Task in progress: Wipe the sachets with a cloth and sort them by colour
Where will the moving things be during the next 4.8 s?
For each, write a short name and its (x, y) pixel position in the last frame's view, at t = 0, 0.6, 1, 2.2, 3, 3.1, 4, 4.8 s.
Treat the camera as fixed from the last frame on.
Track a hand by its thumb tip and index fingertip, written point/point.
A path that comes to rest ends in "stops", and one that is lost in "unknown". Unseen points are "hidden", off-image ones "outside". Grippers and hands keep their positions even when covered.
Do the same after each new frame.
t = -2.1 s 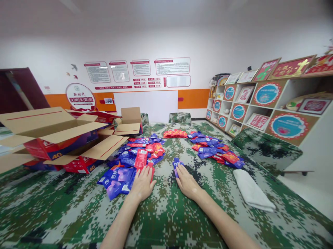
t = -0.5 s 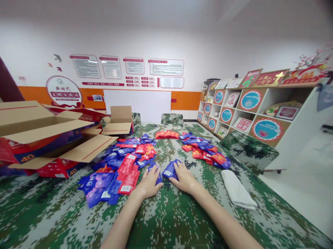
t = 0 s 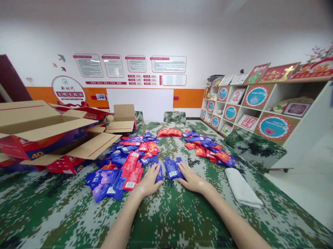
blue sachet: (158, 172) (173, 165) hidden (176, 171) stops
blue sachet: (171, 169) (182, 166) stops
blue sachet: (179, 166) (186, 162) (189, 167) stops
red sachet: hidden hidden hidden (160, 162) (167, 147) (171, 135) (165, 130) (162, 131)
red sachet: (133, 178) (133, 178) (133, 178) (138, 177) (142, 171) (149, 153) (161, 140) (159, 139)
left hand: (162, 182)/(161, 165) (179, 178)/(176, 164) (137, 165)/(130, 151) (142, 180)/(138, 162) (141, 170)/(144, 157) (147, 150)/(145, 142) (160, 139)/(155, 133) (160, 138)/(154, 133)
right hand: (179, 179)/(178, 164) (184, 175)/(182, 164) (169, 169)/(165, 157) (162, 166)/(160, 162) (169, 150)/(168, 146) (173, 138)/(172, 136) (170, 130)/(170, 131) (165, 130)/(166, 128)

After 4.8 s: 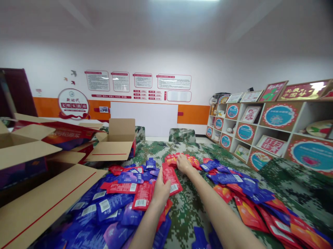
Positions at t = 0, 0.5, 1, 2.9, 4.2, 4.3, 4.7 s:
red sachet: (173, 160) (183, 159) stops
red sachet: (171, 180) (177, 178) (192, 157) hidden (196, 162) stops
left hand: (172, 178)/(162, 165) (175, 177)/(164, 166) (175, 177)/(165, 167) (176, 179)/(167, 167) (188, 186)/(186, 175) (188, 184)/(184, 170) (179, 168)/(182, 158)
right hand: (178, 159)/(178, 155) (181, 180)/(176, 171) (194, 159)/(192, 159) unknown

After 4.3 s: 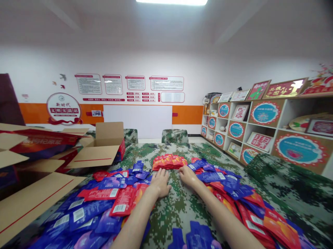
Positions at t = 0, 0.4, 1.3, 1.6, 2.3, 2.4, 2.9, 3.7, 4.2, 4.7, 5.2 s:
blue sachet: (178, 240) (178, 240) (178, 240) (178, 240) outside outside outside outside outside outside outside
blue sachet: (197, 237) (197, 237) (197, 237) (197, 237) outside outside outside outside outside outside outside
left hand: (171, 185)/(168, 171) (164, 170)/(168, 159) (159, 167)/(165, 157) (159, 181)/(165, 167) outside outside outside outside outside outside unknown
right hand: (182, 171)/(180, 170) (182, 168)/(177, 160) (181, 163)/(181, 152) (190, 167)/(190, 151) outside outside outside outside outside outside outside

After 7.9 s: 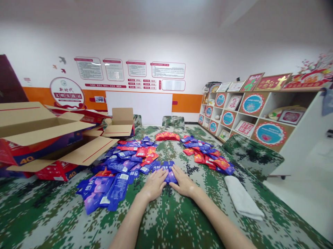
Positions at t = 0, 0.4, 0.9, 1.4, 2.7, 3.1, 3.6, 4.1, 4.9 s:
blue sachet: (157, 169) (158, 168) (157, 168) (165, 169) stops
blue sachet: (172, 173) (174, 171) (174, 173) (174, 173) (174, 173) (177, 172) (181, 171) stops
blue sachet: (148, 168) (148, 168) (148, 168) (150, 165) (134, 163) (166, 166) (158, 169) stops
left hand: (166, 183)/(170, 173) (165, 182)/(170, 173) (165, 179)/(168, 167) (148, 174)/(150, 167) (135, 161)/(136, 161) (166, 168)/(166, 167) (166, 180)/(169, 168) (171, 182)/(174, 171) (169, 182)/(172, 171)
right hand: (171, 184)/(172, 168) (170, 184)/(173, 167) (187, 160)/(187, 151) (171, 159)/(168, 156) (171, 168)/(168, 163) (171, 165)/(172, 154) (185, 172)/(182, 163) (185, 169)/(185, 164) (178, 178)/(175, 169)

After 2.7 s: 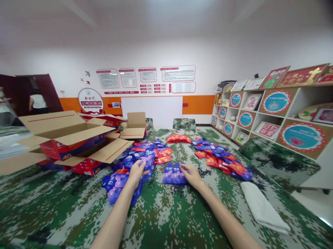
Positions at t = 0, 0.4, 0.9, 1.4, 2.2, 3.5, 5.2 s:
blue sachet: (183, 176) (187, 175) (191, 173) stops
blue sachet: (147, 163) (177, 167) (169, 170) (169, 168) (168, 169) (167, 175) (167, 175)
left hand: (148, 161)/(149, 161) (177, 169)/(177, 168) (177, 180)/(180, 170) (182, 183)/(184, 172) (180, 183)/(182, 173) (171, 161)/(165, 154) unknown
right hand: (182, 169)/(179, 165) (182, 166)/(183, 156) (196, 174)/(192, 165) (196, 172)/(195, 166) (189, 180)/(185, 170) (178, 158)/(175, 150) (197, 160)/(194, 151)

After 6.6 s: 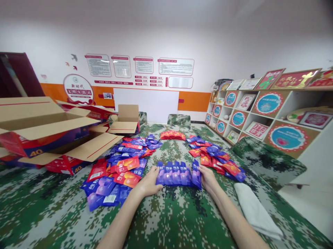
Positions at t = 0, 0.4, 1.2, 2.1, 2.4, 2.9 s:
blue sachet: (160, 174) (163, 172) (167, 166) stops
blue sachet: hidden hidden hidden hidden (214, 147) (201, 143)
left hand: (162, 187)/(161, 167) (163, 187)/(163, 167) (186, 187)/(189, 173) (185, 181)/(189, 170) (177, 171)/(181, 159) (173, 166)/(174, 152)
right hand: (197, 166)/(196, 165) (194, 165)/(191, 166) (190, 176)/(188, 166) (200, 164)/(200, 153) (209, 155)/(208, 147) (206, 142)/(204, 144)

